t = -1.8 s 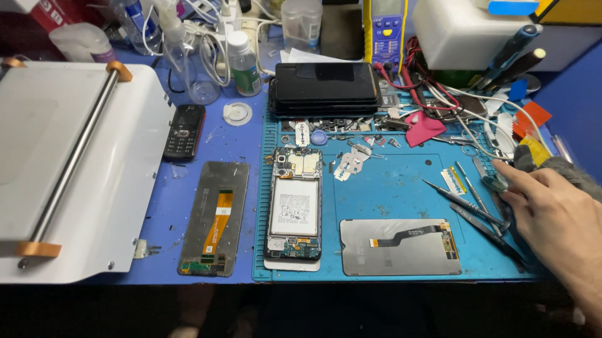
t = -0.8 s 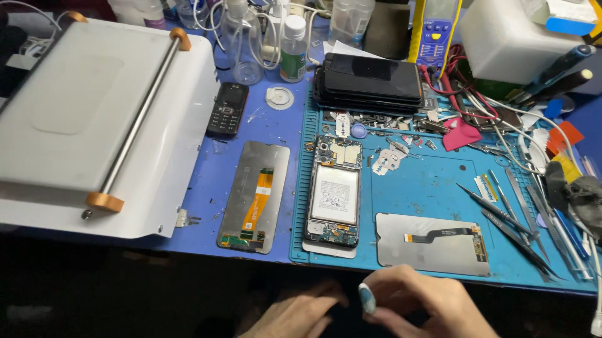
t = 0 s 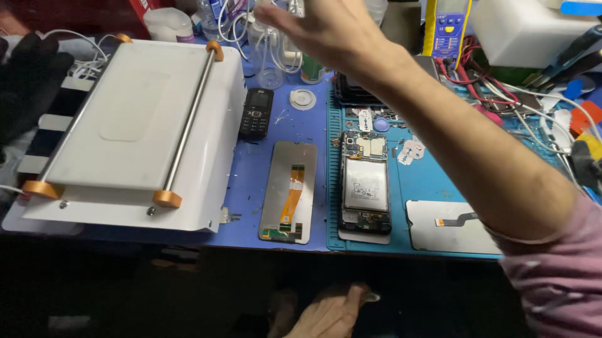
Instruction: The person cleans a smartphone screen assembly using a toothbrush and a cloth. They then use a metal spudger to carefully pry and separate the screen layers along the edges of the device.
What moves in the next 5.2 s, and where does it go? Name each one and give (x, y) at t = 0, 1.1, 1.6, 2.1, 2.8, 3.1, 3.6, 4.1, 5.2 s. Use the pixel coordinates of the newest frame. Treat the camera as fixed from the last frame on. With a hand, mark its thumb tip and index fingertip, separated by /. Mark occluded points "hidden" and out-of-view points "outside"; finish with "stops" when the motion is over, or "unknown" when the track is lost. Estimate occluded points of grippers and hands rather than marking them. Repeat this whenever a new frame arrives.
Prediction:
green and white toothbrush: (371, 298) (367, 300) (294, 326) (253, 326) (297, 273) (296, 256) (296, 258) (296, 261) (307, 282)
clear plastic spray bottle: (267, 54) outside outside outside (412, 120) (279, 19) (266, 27) (263, 31) (297, 48)
left hand: (355, 304)/(358, 294) (352, 308)/(357, 301) outside/(280, 331) outside (287, 290)/(285, 280) (284, 270)/(283, 262) (285, 277)/(278, 270) (284, 277)/(279, 267) (294, 296)/(295, 289)
right hand: (260, 19)/outside outside/(429, 330) outside outside (438, 104)/(402, 99) outside outside outside unknown

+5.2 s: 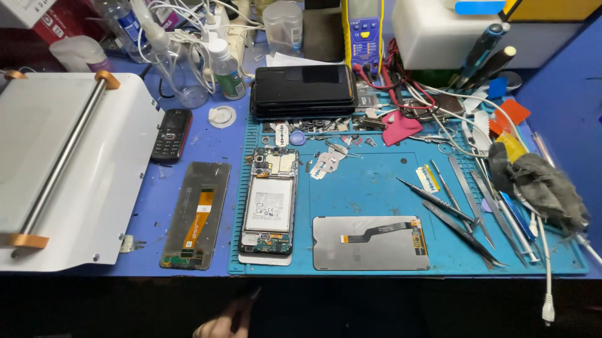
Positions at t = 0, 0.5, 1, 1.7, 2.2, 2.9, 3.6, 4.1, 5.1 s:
green and white toothbrush: (255, 294) (302, 304) outside (483, 249) (440, 223) (443, 245) (444, 217) (452, 220) (449, 267)
left hand: (241, 309)/(241, 302) (287, 313)/(292, 311) outside/(350, 334) (423, 269)/(418, 236) (444, 266)/(416, 202) (444, 270)/(414, 206) stops

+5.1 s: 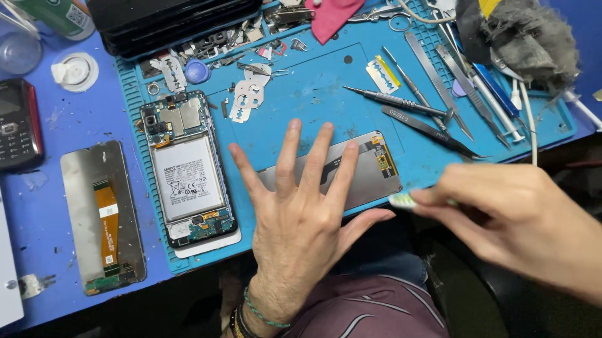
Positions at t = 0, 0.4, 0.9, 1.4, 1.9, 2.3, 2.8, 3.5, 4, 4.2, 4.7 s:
green and white toothbrush: (406, 200) (422, 115) (406, 112) stops
clear plastic spray bottle: (16, 45) (16, 45) (16, 45) (16, 45) (16, 45) (16, 45) outside outside outside (79, 282) outside
gray cleaning cloth: (531, 42) (531, 42) outside (346, 306) outside outside outside outside outside outside outside
left hand: (395, 214)/(354, 142) (370, 198)/(347, 159) (342, 216)/(341, 201) (299, 327)/(304, 304) outside/(260, 312) outside outside outside outside outside outside
right hand: (429, 215)/(433, 207) (455, 113)/(453, 89) (512, 60)/(503, 31) (395, 292)/(367, 269) outside outside outside outside outside outside/(17, 301) outside

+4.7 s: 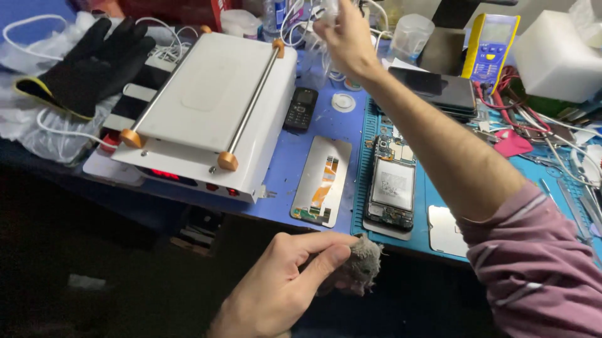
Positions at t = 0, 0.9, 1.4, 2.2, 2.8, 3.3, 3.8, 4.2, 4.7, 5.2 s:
gray cleaning cloth: (357, 267) (432, 298) (496, 326) (557, 297) (551, 242) (549, 248) (549, 249) (551, 256) (546, 250) (549, 237)
left hand: (347, 254)/(364, 249) (401, 295)/(397, 304) (457, 309)/(455, 309) (551, 336)/(542, 321) (532, 279)/(523, 211) (536, 276)/(522, 213) (528, 274)/(524, 213) (531, 273)/(526, 214) (540, 280)/(524, 214) (543, 281)/(525, 215)
right hand: (316, 24)/outside (449, 312)/(447, 297) outside/(519, 334) (564, 310)/(560, 288) (566, 266)/(546, 239) (569, 272)/(546, 246) (560, 264)/(545, 248) (571, 274)/(550, 255) (563, 273)/(547, 249) (566, 259)/(544, 232)

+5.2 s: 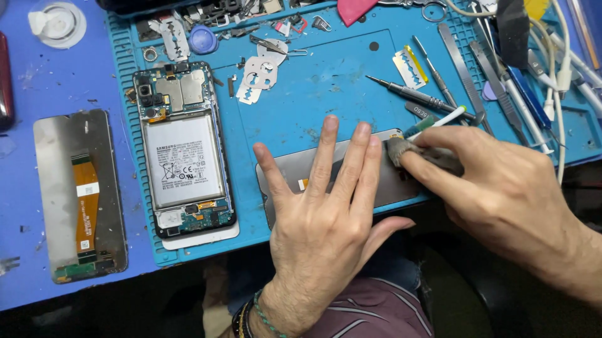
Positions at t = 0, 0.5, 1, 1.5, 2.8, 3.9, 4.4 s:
gray cleaning cloth: (416, 155) (412, 150) (409, 152) (429, 172) (441, 179) (399, 171) (401, 169)
left hand: (410, 224)/(375, 139) (407, 223)/(376, 138) (407, 224)/(374, 140) (410, 224)/(378, 140) (407, 221)/(377, 141) (394, 217)/(376, 141) (400, 220)/(369, 138)
right hand: (439, 180)/(407, 152) (442, 175)/(407, 145) (433, 176)/(405, 148) (459, 194)/(419, 174) (476, 210)/(434, 176) (418, 202)/(398, 169) (427, 206)/(404, 171)

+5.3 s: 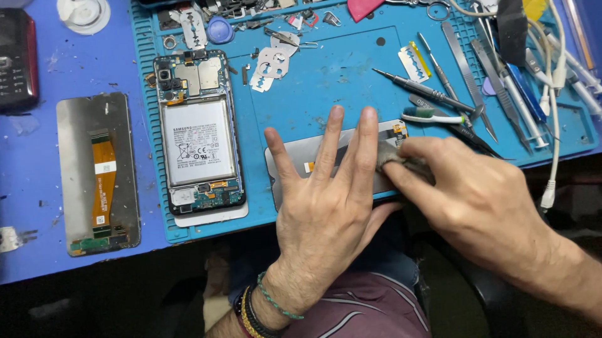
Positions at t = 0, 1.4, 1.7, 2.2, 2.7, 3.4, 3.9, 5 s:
gray cleaning cloth: (395, 158) (394, 227) (434, 160) (360, 197) (346, 214) (394, 188) (354, 204) (345, 201)
left hand: (391, 204)/(372, 120) (362, 181)/(371, 120) (365, 215)/(343, 144) (336, 211)/(284, 148) (321, 199)/(288, 157) (303, 231)/(272, 188) (289, 211)/(290, 201) (281, 213)/(284, 208)
right hand: (412, 184)/(394, 161) (415, 246)/(389, 228) (467, 185)/(428, 157) (385, 218)/(362, 200) (374, 237)/(347, 218) (423, 215)/(385, 189) (383, 233)/(354, 209) (382, 228)/(337, 203)

